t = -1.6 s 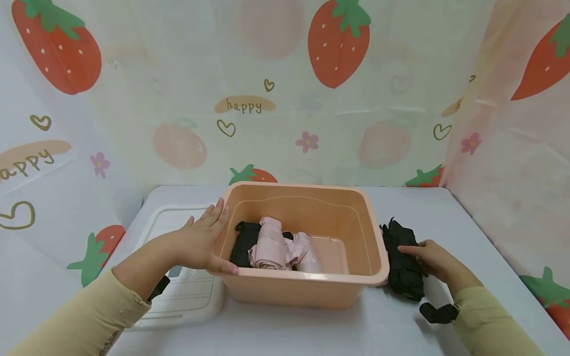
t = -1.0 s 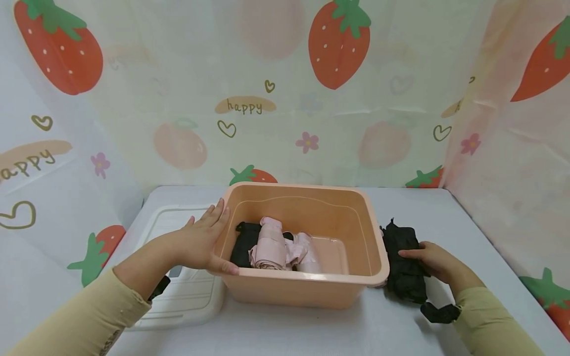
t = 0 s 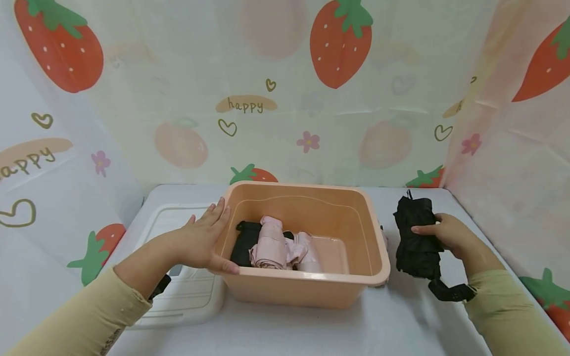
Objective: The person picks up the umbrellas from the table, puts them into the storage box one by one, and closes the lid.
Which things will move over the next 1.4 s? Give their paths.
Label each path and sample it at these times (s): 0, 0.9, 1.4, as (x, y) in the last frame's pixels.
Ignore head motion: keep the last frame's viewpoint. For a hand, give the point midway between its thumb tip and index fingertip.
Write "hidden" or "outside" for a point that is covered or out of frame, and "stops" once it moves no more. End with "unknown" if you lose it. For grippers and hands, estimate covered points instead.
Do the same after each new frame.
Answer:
black folded umbrella: (417, 237) (387, 164) (333, 183)
right hand: (406, 220) (378, 150) (329, 164)

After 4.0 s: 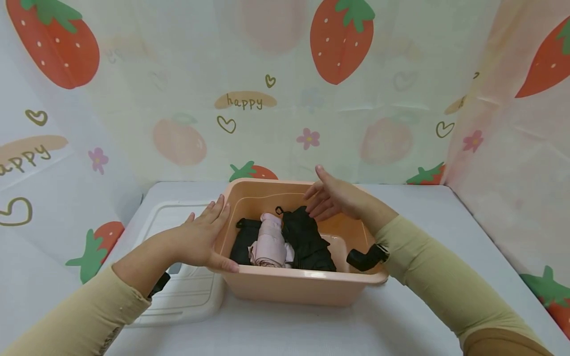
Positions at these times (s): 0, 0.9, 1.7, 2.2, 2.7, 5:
right hand: (304, 184) (331, 172) (381, 163) (393, 195) (384, 215) unknown

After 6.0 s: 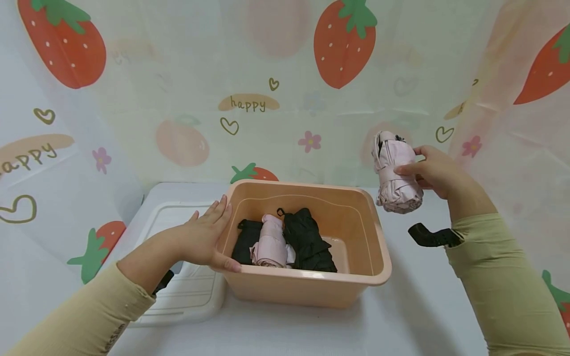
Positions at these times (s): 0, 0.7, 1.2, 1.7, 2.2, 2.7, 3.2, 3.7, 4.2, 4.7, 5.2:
pink folded umbrella: (397, 174) (350, 191) (346, 209) (347, 218) (344, 252) stops
right hand: (387, 164) (344, 180) (340, 195) (340, 200) (347, 186) (351, 179) (364, 159) (370, 170) (365, 213) (360, 233) (358, 239)

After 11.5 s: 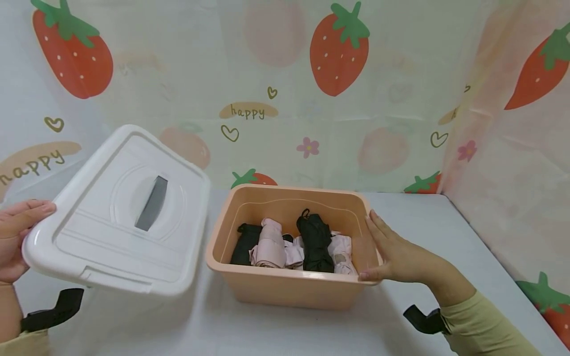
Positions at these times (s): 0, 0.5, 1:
white box lid with gray handle: (144, 208) (144, 188) (144, 165)

